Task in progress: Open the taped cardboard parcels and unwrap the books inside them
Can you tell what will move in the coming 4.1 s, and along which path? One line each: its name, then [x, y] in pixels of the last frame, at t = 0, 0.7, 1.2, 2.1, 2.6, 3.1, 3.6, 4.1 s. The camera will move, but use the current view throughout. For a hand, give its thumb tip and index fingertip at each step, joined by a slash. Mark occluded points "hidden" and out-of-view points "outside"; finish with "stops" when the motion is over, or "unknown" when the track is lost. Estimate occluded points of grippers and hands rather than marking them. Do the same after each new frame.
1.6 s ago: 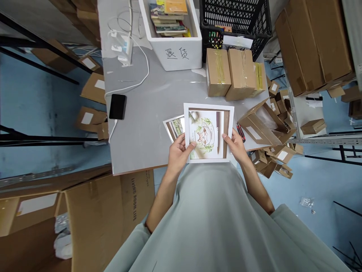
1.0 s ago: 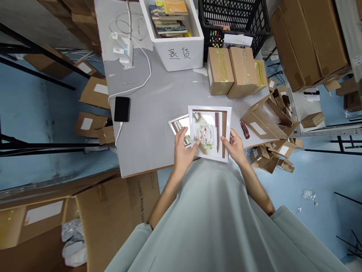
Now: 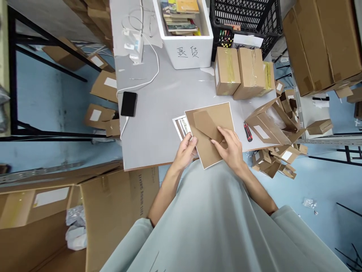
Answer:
white picture frame with wreath illustration: [210, 134] [222, 124] [225, 120] [223, 119] [222, 104] [228, 85] [234, 55] [239, 21]
left hand: [196, 137]/[201, 133] [212, 127]/[212, 127] [218, 121]/[214, 118] [209, 121]/[205, 118] [215, 119]/[208, 112] [197, 86]/[205, 89] [218, 61]/[215, 65] [227, 24]/[223, 23]
right hand: [214, 140]/[214, 126] [235, 128]/[237, 112] [242, 122]/[242, 112] [235, 129]/[237, 116] [235, 116]/[235, 110] [247, 87]/[242, 86] [246, 64]/[243, 65] [247, 29]/[252, 31]

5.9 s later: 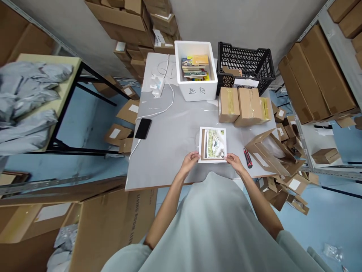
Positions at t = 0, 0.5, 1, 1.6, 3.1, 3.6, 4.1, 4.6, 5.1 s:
white picture frame with duck illustration: [213, 144] [220, 143] [216, 145] [211, 143] [208, 141] [216, 140] [222, 154] [219, 152] [218, 151]
left hand: [202, 156]/[198, 154] [214, 159]/[207, 151] [210, 160]/[203, 153] [206, 160]/[198, 151] [200, 164]/[196, 150] [210, 163]/[210, 155] [207, 157]/[201, 146] [206, 158]/[205, 153] [207, 159]/[205, 153]
right hand: [222, 158]/[225, 157] [238, 163]/[240, 159] [235, 162]/[236, 157] [231, 161]/[233, 156] [234, 159]/[234, 151] [220, 163]/[221, 150] [235, 154]/[229, 152] [233, 151]/[227, 148] [228, 149]/[235, 138]

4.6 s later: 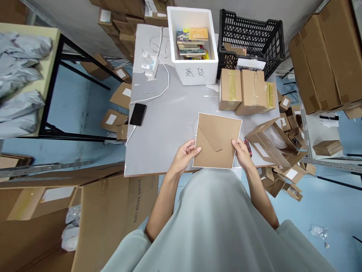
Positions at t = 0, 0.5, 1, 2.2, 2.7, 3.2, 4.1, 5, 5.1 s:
white picture frame with duck illustration: [217, 141] [217, 140] [220, 140] [219, 151] [216, 153] [196, 138] [213, 139] [217, 133] [218, 129]
left hand: [203, 148]/[202, 142] [204, 148]/[202, 142] [208, 151]/[206, 144] [203, 135]/[200, 131] [198, 136]/[196, 135] [216, 159]/[214, 154] [193, 148]/[190, 139] [198, 134]/[198, 131] [199, 129]/[200, 127]
right hand: [233, 140]/[226, 137] [227, 139]/[235, 127] [216, 143]/[215, 134] [242, 140]/[234, 136] [237, 139]/[232, 136] [224, 142]/[223, 142] [232, 154]/[232, 143] [237, 144]/[233, 135] [238, 143]/[234, 133]

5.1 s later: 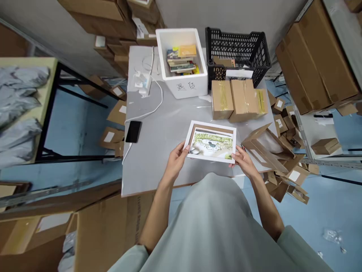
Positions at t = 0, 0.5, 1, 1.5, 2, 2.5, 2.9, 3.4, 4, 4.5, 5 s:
white picture frame with duck illustration: [210, 142] [229, 97] [237, 60] hidden hidden hidden hidden hidden hidden hidden hidden
open cardboard box with wrapping inside: [266, 150] [266, 150] [266, 150] [266, 150] [262, 146] [268, 149] [293, 187] [287, 236] [290, 196] [293, 177] [285, 195]
left hand: [191, 145]/[193, 142] [208, 100]/[208, 94] [226, 70]/[223, 65] [232, 110]/[230, 108] [252, 140]/[246, 135] [272, 146]/[267, 143] [305, 184]/[298, 168] [299, 233]/[295, 217] [302, 202]/[298, 193] [308, 187]/[302, 178] [281, 182]/[271, 179]
right hand: [231, 154]/[228, 143] [248, 108]/[247, 106] [240, 64]/[244, 68] [239, 108]/[238, 108] [288, 165]/[291, 165] unknown

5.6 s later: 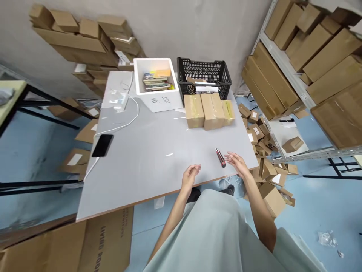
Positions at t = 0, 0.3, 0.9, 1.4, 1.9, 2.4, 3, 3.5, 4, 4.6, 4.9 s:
small yellow-taped cardboard parcel: [228, 111] [228, 111] [228, 111] [224, 112] [229, 119] [229, 132] [230, 132] [239, 140] [199, 151] [167, 159] [170, 159]
large clear-taped cardboard parcel: [213, 110] [213, 110] [213, 110] [213, 110] [213, 112] [216, 120] [216, 119] [213, 114] stops
left hand: [199, 165]/[199, 167] [187, 156]/[190, 159] [227, 126]/[223, 123] [229, 127]/[221, 122] [229, 133]/[222, 125] [222, 146]/[219, 136] [213, 134]/[220, 133] [216, 129]/[221, 123] [191, 142]/[190, 138] [157, 164]/[155, 160] [165, 136]/[161, 131]
right hand: [231, 155]/[228, 154] [222, 149]/[221, 147] [231, 122]/[232, 120] [228, 122]/[227, 120] [231, 127]/[231, 125] [225, 142]/[230, 140] [220, 130]/[234, 131] [235, 142]/[250, 137] [194, 161]/[201, 144] [171, 170]/[166, 152] unknown

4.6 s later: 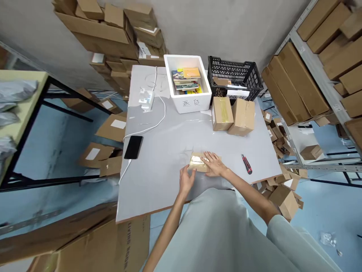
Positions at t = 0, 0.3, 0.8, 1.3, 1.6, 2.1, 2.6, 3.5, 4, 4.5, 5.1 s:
small yellow-taped cardboard parcel: [201, 163] [204, 163] [204, 163] [204, 163] [206, 163] [206, 163] [204, 168] [203, 161] [207, 171] [206, 173] [206, 169]
large clear-taped cardboard parcel: [242, 116] [242, 116] [244, 114] [250, 110] stops
medium yellow-taped cardboard parcel: [222, 113] [222, 113] [223, 112] [232, 111] stops
left hand: [193, 168]/[189, 163] [200, 140]/[195, 134] [221, 120]/[215, 118] [226, 125]/[222, 123] [198, 151]/[192, 147] [198, 173]/[191, 164] [190, 171]/[189, 166] [195, 179]/[191, 173] [192, 176]/[191, 171] [189, 181]/[189, 177] [188, 181]/[193, 179]

